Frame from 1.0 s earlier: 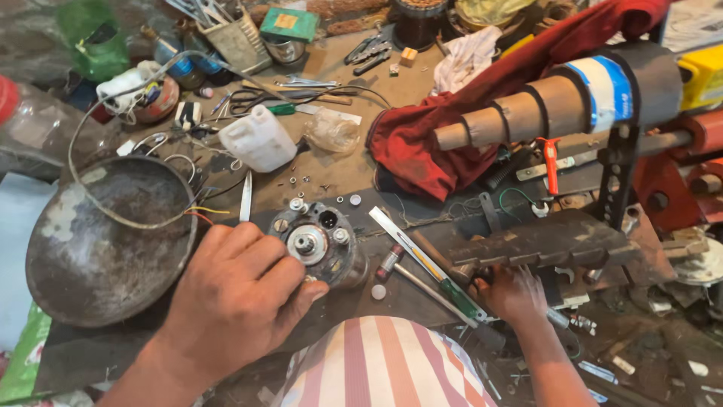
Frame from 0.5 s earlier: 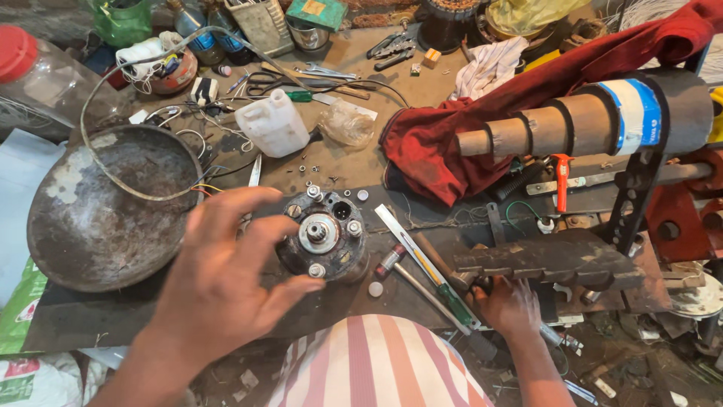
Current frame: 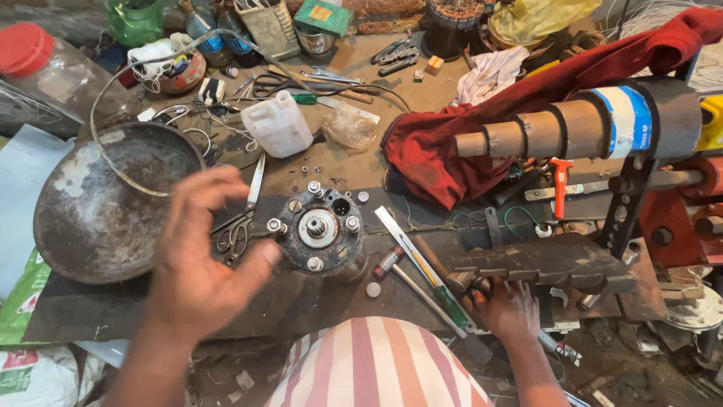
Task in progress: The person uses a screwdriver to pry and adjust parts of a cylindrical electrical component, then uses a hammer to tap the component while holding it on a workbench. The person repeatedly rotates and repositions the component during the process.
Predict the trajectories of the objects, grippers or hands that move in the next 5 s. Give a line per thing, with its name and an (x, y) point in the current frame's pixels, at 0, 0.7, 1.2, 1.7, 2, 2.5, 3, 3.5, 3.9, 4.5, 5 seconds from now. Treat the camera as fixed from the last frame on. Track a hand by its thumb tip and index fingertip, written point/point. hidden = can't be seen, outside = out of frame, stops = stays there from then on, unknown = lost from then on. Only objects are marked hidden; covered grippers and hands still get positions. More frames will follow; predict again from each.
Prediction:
round black motor end cap with bolts: (317, 228) (317, 228) (317, 228) (317, 228) (317, 228) (320, 230) (327, 234) (322, 235) (319, 231) (332, 236) (334, 238)
steel cylindrical motor housing: (349, 263) (349, 263) (349, 263) (349, 263) (349, 263) (318, 273) hidden hidden hidden (347, 265) (342, 270)
ball-peen hammer with metal handle: (504, 309) (501, 314) (493, 325) (527, 330) (506, 306) (506, 306) (506, 306) (506, 306) (506, 306) (520, 315) (461, 333)
left hand: (287, 244)/(249, 186) (288, 238)/(278, 212) (287, 232)/(279, 215) (286, 231)/(279, 214) (289, 236)/(280, 217) (329, 292)/(290, 182) (340, 281)/(309, 193) (341, 280)/(314, 192) (301, 308)/(323, 173) (307, 282)/(340, 195) (304, 278)/(335, 207)
right hand: (475, 293)/(493, 274) (479, 306)/(489, 290) (467, 321)/(476, 310) (486, 292)/(502, 275) (472, 283)/(487, 277) (347, 290)/(365, 195) (325, 293)/(328, 185) (311, 293)/(323, 182) (411, 306)/(419, 286) (484, 289)/(500, 284) (464, 337)/(448, 325)

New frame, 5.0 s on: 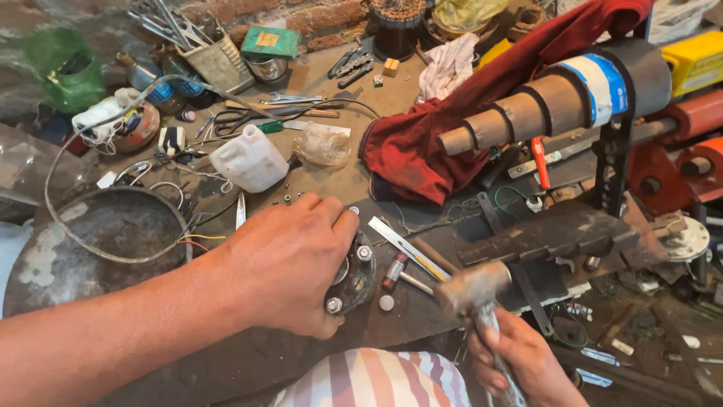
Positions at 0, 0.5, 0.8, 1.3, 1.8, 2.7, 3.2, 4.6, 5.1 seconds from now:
round black motor end cap with bolts: (345, 268) (347, 268) (348, 267) (344, 266) (353, 267) (346, 268) (341, 268) (316, 230) (287, 181)
steel cylindrical motor housing: (360, 298) (360, 301) (361, 297) (362, 294) (368, 294) (364, 294) (365, 292) (343, 276) (343, 276)
ball-peen hammer with metal handle: (489, 328) (428, 304) (435, 304) (429, 311) (463, 310) (452, 317) (430, 309) (534, 328) (540, 306)
left hand: (324, 318)/(337, 236) (327, 319)/(334, 234) (324, 320)/(331, 236) (330, 319)/(330, 232) (328, 318)/(335, 232) (325, 315)/(334, 230) (324, 318)/(334, 229) (316, 266)/(316, 204) (283, 181)/(305, 170)
right hand: (491, 330)/(472, 321) (445, 293)/(418, 310) (449, 288)/(417, 302) (452, 297)/(419, 312) (473, 286)/(438, 299) (454, 283)/(424, 301) (445, 279)/(413, 300) (515, 328)/(533, 308) (522, 298)/(541, 286)

